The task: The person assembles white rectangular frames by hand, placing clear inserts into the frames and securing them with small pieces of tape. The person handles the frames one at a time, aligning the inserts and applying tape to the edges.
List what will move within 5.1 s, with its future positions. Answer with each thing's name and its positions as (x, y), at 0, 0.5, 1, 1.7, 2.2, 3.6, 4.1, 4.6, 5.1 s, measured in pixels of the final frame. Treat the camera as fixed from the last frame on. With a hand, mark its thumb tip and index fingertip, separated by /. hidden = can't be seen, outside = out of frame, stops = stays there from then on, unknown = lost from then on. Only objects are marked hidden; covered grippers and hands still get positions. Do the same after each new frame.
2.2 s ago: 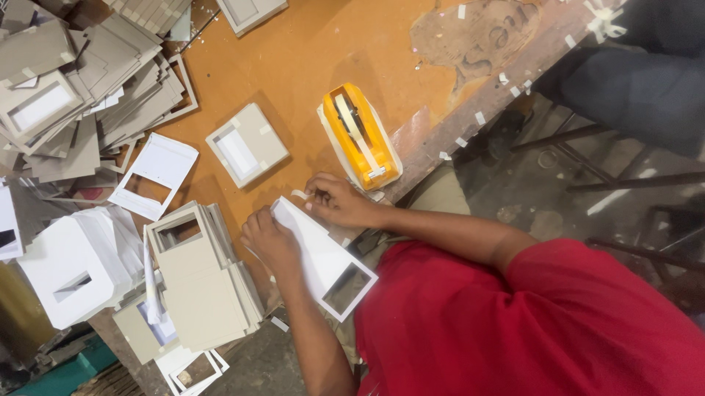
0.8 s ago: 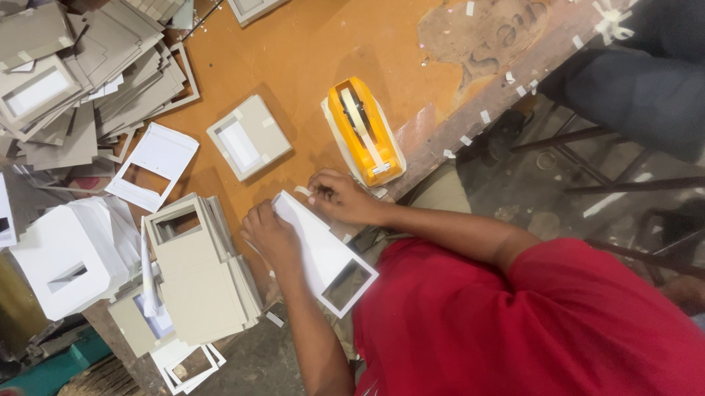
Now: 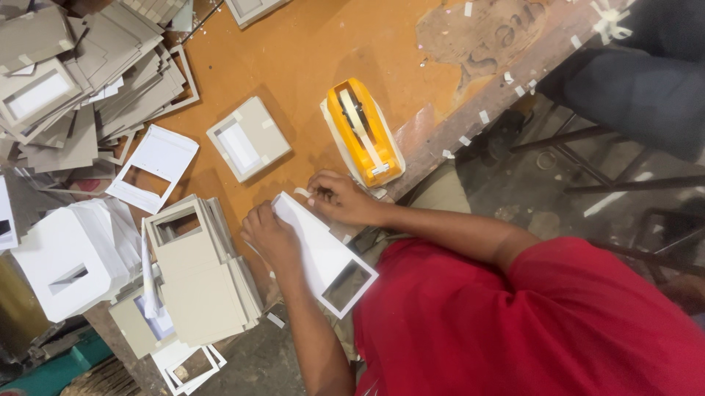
white cardboard box blank with window: (315, 254) (316, 255) (315, 255) (316, 255) (320, 256) (321, 235) (301, 219) stops
small strip of masking tape: (302, 191) (302, 192) (303, 186) (307, 185) (309, 185) hidden (211, 175) (221, 173) (220, 172)
left hand: (273, 212)/(271, 202) (273, 212)/(271, 202) (273, 214)/(271, 203) (274, 214)/(271, 203) (276, 218)/(273, 206) (272, 200)/(264, 195) (260, 182)/(250, 184) stops
right hand: (312, 202)/(312, 194) (310, 202)/(312, 194) (312, 195)/(313, 189) (316, 194)/(316, 190) (317, 192)/(319, 189) (306, 198)/(302, 177) (227, 180)/(212, 158) (238, 179)/(227, 167) (237, 180)/(226, 167)

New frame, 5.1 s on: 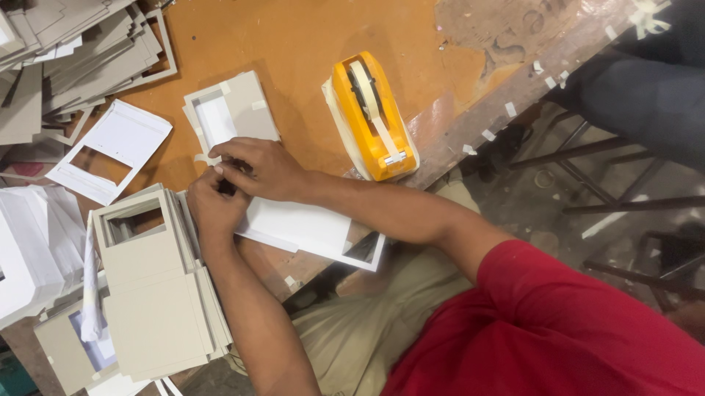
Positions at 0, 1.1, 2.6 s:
left hand: (247, 176)/(236, 176) (248, 173)/(238, 171) (227, 186)/(225, 172)
right hand: (224, 170)/(213, 154) (221, 167)/(212, 151) (248, 148)/(244, 122)

